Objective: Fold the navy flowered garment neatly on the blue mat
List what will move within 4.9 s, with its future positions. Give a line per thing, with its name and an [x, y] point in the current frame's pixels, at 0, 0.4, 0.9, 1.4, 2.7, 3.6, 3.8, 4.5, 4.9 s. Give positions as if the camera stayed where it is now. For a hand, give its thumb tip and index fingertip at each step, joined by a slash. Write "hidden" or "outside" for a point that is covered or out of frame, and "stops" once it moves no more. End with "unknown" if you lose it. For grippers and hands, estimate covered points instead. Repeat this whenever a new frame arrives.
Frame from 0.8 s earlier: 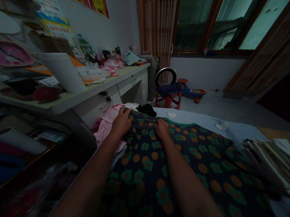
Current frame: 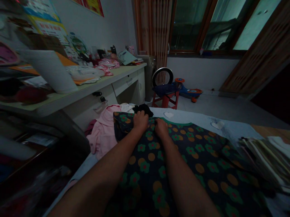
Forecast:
left hand: [147, 120]/[146, 118] [147, 115]/[148, 116] [151, 116]/[151, 116] [153, 125]/[154, 122] [155, 115]/[155, 114] [154, 120]/[153, 119] [150, 117]/[151, 117] [161, 129]/[161, 125] [158, 129]/[156, 123]
right hand: [157, 124]/[154, 122] [156, 125]/[153, 122] [151, 125]/[153, 121] [162, 123]/[158, 118] [158, 124]/[154, 120] [165, 123]/[161, 120] stops

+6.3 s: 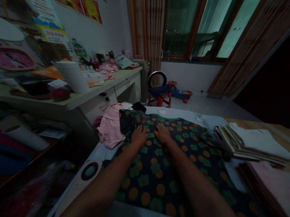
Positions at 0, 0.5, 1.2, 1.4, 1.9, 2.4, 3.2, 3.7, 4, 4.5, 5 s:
left hand: [146, 134]/[146, 129] [149, 142]/[147, 133] [148, 138]/[143, 131] [143, 139]/[146, 134] [143, 138]/[142, 132] [157, 159]/[156, 147] [162, 144]/[166, 139] [169, 129]/[165, 125] [168, 129]/[165, 125] [173, 135]/[169, 125] [175, 136]/[169, 125]
right hand: [155, 132]/[156, 127] [163, 139]/[163, 133] [160, 144]/[159, 138] [163, 142]/[159, 140] [162, 142]/[165, 134] [162, 142]/[165, 134] [175, 140]/[172, 134] [176, 136]/[172, 134] [174, 132]/[174, 131] [181, 129]/[178, 128] [189, 121]/[188, 122]

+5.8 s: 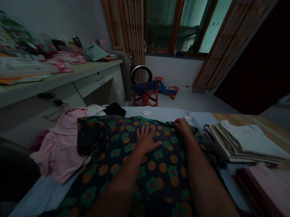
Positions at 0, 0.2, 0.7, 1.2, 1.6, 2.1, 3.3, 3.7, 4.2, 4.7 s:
right hand: [176, 123]/[174, 123] [176, 120]/[175, 120] [178, 119]/[176, 119] [175, 121]/[173, 119] [167, 124]/[167, 121] [168, 124]/[169, 118] [167, 123]/[165, 123] [163, 125]/[164, 120] [168, 123]/[169, 120] [168, 124]/[172, 120]

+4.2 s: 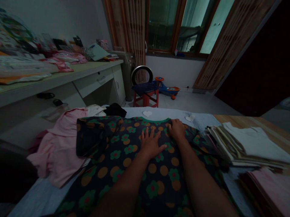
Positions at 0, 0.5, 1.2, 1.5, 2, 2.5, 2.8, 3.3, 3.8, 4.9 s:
right hand: [169, 125]/[170, 121] [169, 126]/[173, 121] [175, 128]/[179, 124] [177, 127]/[180, 122] [156, 133]/[158, 127] stops

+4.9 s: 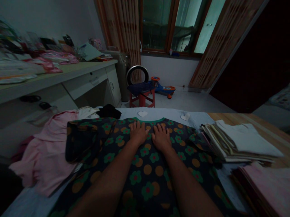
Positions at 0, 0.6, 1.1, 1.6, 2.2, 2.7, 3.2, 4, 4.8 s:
left hand: [147, 129]/[143, 123] [150, 129]/[150, 127] stops
right hand: [152, 134]/[154, 126] [157, 130]/[154, 128] [155, 131]/[154, 125] [156, 126]/[158, 120] [162, 124]/[161, 120] [168, 123]/[168, 120] [167, 125]/[170, 122] [171, 123]/[173, 118] [160, 125]/[163, 119]

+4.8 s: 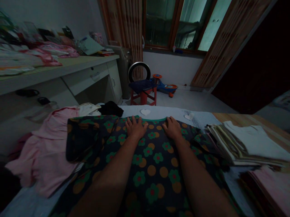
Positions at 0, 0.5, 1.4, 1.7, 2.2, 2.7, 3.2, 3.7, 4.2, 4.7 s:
left hand: [147, 123]/[140, 117] [146, 123]/[139, 117] [142, 123]/[142, 119] [144, 124]/[143, 121] [145, 124]/[142, 118] [145, 124]/[141, 117] [141, 121]/[133, 116] [141, 122]/[137, 118] [143, 123]/[138, 118] [145, 123]/[139, 117]
right hand: [164, 124]/[167, 118] [164, 124]/[165, 122] [152, 129]/[150, 125] [151, 129]/[150, 123] [152, 128]/[152, 121] [161, 125]/[159, 123] [161, 125]/[161, 120] [165, 123]/[165, 120] [163, 123]/[164, 119] [163, 123]/[164, 119]

